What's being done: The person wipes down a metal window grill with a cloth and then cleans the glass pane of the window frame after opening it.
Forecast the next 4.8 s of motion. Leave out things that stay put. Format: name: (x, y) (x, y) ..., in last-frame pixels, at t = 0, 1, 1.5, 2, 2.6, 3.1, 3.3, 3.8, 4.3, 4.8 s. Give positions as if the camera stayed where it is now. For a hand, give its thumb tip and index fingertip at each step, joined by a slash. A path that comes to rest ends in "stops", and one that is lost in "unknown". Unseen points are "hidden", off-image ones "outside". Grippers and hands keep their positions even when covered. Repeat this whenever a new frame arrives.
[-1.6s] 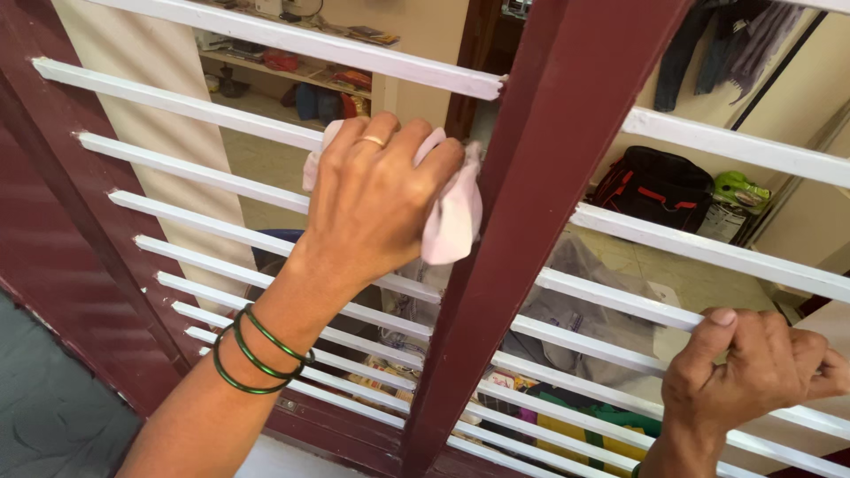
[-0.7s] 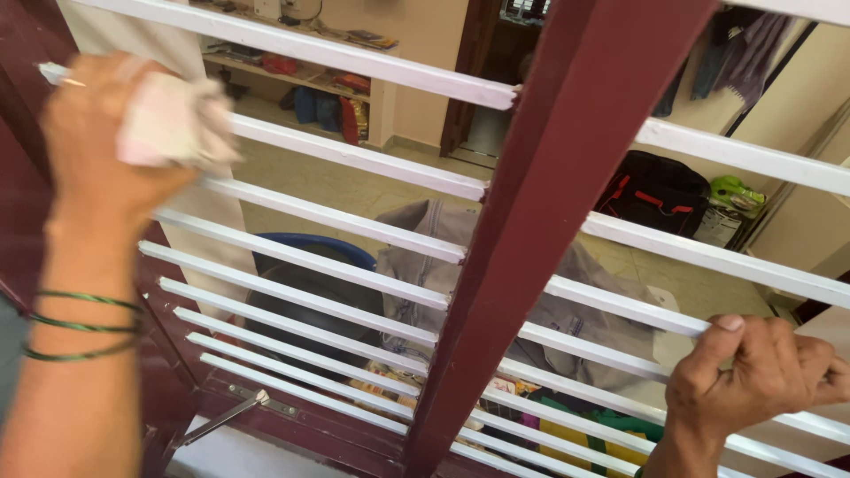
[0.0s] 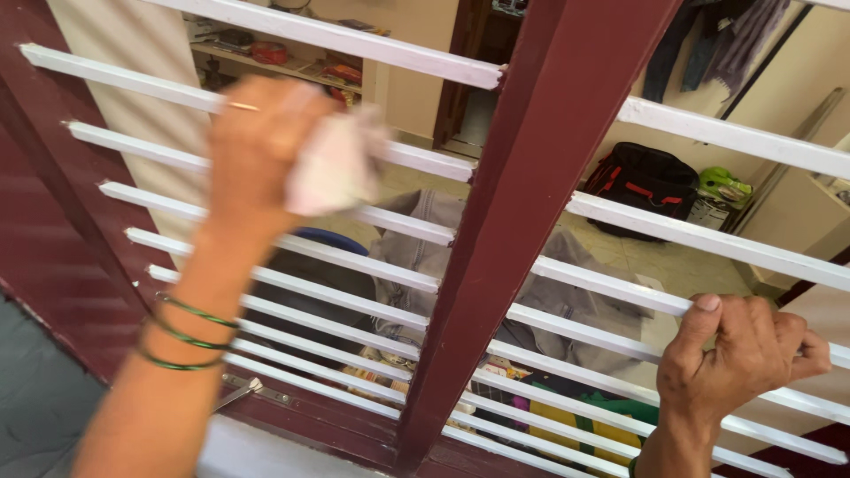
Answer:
pale pink cloth: (332, 159) (135, 143) (286, 192) (401, 247) (150, 155) (424, 259) (353, 244) (127, 231) (165, 210) (373, 271)
left hand: (344, 153)/(322, 119) (157, 188)/(142, 119) (292, 225)/(289, 164) (405, 227)/(413, 206) (181, 171)/(153, 138) (434, 238)/(445, 220) (368, 226)/(360, 202) (171, 223)/(106, 195) (178, 244)/(169, 194) (381, 292)/(383, 248)
right hand: (710, 311)/(694, 330) (709, 313)/(690, 330) (717, 320)/(693, 331) (713, 325)/(694, 337) (717, 312)/(695, 333) (722, 318)/(705, 338) (723, 320)/(706, 333) (724, 323)/(703, 333) (743, 313)/(709, 328) (720, 314)/(699, 320)

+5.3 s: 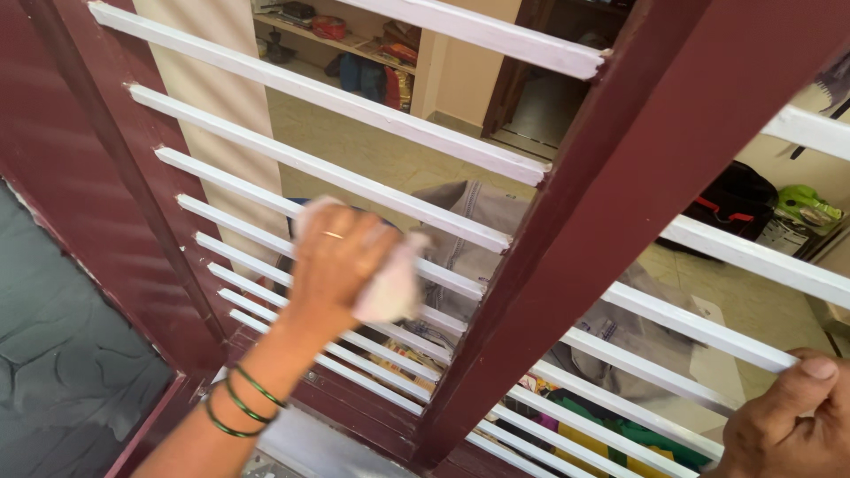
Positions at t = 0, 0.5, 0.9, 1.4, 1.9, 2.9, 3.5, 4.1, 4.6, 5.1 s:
pale pink cloth: (379, 270) (220, 177) (294, 268) (244, 219) (413, 315) (235, 225) (408, 335) (320, 315) (245, 263) (403, 370)
left hand: (393, 271)/(392, 239) (237, 207)/(229, 154) (308, 278)/(305, 235) (258, 234)/(253, 198) (427, 328)/(435, 294) (250, 240)/(242, 202) (433, 350)/(432, 302) (330, 332)/(340, 290) (254, 290)/(255, 241) (409, 387)/(425, 347)
right hand: (822, 370)/(777, 377) (800, 377)/(765, 378) (805, 374)/(766, 380) (816, 367)/(770, 369) (786, 369)/(756, 368) (782, 374)/(756, 373) (802, 371)/(769, 374) (823, 397)/(777, 377) (811, 390)/(773, 371) (810, 387)/(769, 366)

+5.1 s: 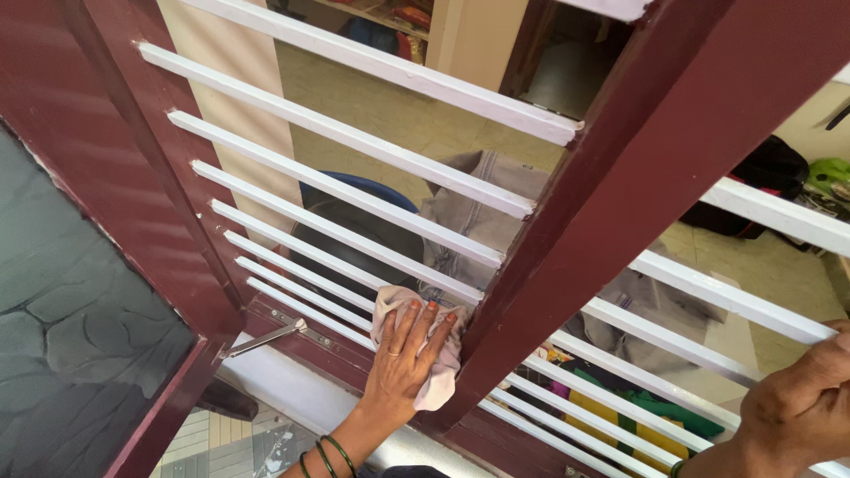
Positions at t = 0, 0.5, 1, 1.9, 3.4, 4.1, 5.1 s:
pale pink cloth: (425, 345) (363, 333) (294, 279) (321, 304) (314, 194) (465, 261) (397, 170)
left hand: (431, 362)/(448, 323) (355, 349)/(385, 307) (306, 318)/(302, 256) (337, 325)/(315, 275) (318, 165)/(312, 164) (487, 317)/(487, 251) (395, 141)/(390, 123)
right hand: (846, 367)/(803, 347) outside/(824, 363) outside/(817, 368) (820, 345)/(792, 347) (808, 342)/(779, 351) (819, 352)/(787, 352) (808, 350)/(779, 350)

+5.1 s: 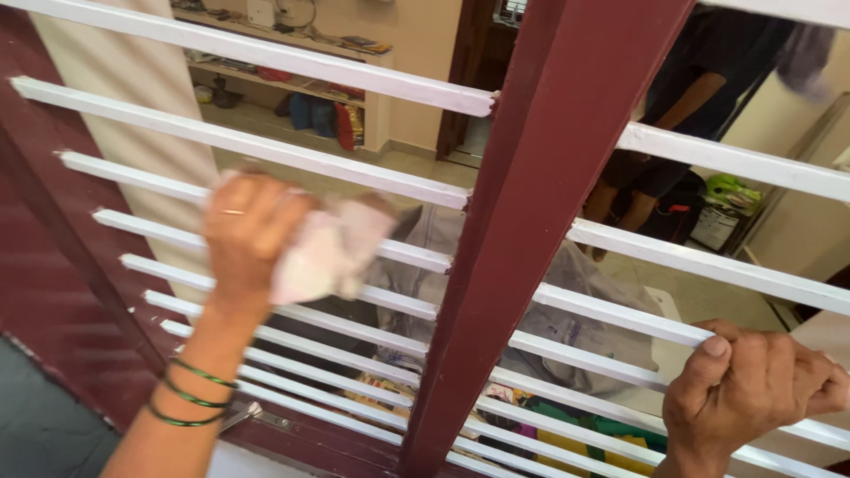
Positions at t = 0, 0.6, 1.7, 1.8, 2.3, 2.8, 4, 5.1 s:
pale pink cloth: (319, 246) (160, 193) (181, 204) (182, 203) (381, 312) outside (625, 383) (569, 381)
left hand: (313, 218)/(304, 203) (164, 193)/(144, 185) (187, 209)/(165, 197) (191, 214)/(167, 196) (411, 327)/(386, 270) outside/(463, 467) (404, 298)/(386, 311) (395, 299)/(385, 315)
right hand: (722, 356)/(703, 357) (718, 341)/(699, 350) (713, 346)/(695, 341) (716, 344)/(696, 342) (702, 338)/(702, 328) (552, 438)/(589, 392) (590, 398)/(643, 376) (516, 382)/(585, 373)

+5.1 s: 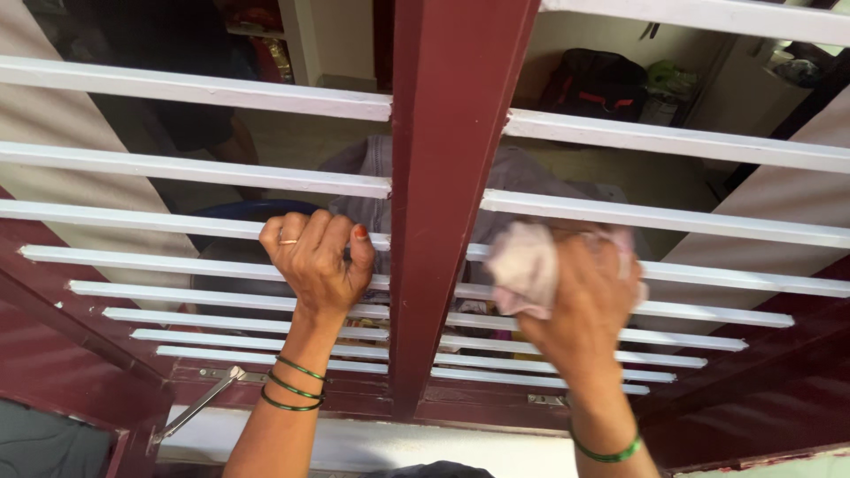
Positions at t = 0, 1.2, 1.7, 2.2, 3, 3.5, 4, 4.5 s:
pale pink cloth: (534, 270) (640, 311) (604, 302) (479, 331) (493, 328) (550, 323) (648, 410) outside
left hand: (359, 221)/(351, 240) (351, 220)/(344, 241) (352, 217)/(343, 238) (349, 219)/(337, 246) (346, 219)/(337, 242) (348, 217)/(332, 249) (339, 213)/(324, 248) (346, 215)/(329, 228)
right hand: (487, 279)/(547, 260) (606, 309)/(651, 303) (576, 297)/(621, 297) (470, 352)/(472, 320) (497, 349)/(501, 318) (539, 355)/(552, 308) (621, 413)/(636, 389) (513, 476)/(532, 446)

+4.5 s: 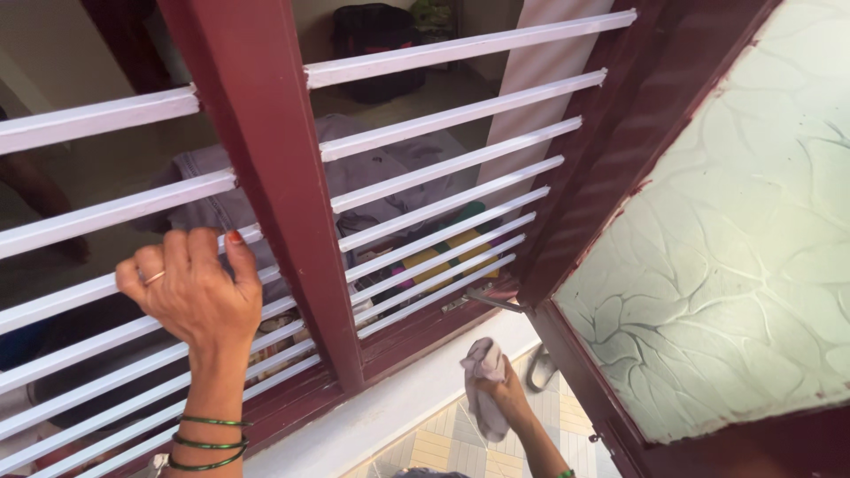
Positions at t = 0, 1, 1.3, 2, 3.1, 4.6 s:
pale pink cloth: (485, 382) (495, 354) (529, 408) outside (693, 475) (487, 471)
maroon window shutter with frosted glass: (724, 259) (724, 259) (724, 259) outside outside (650, 285)
metal window stay arm: (495, 301) (495, 301) (495, 301) (495, 301) (567, 345) hidden
left hand: (231, 236)/(218, 257) (227, 243)/(212, 255) (221, 245)/(207, 251) (229, 290)/(218, 271) (537, 346)/(547, 345) (398, 354)/(418, 346)
right hand: (478, 383)/(482, 353) (494, 343)/(493, 337) (524, 391)/(526, 388) outside/(656, 477) (664, 475)/(675, 447) outside/(474, 457)

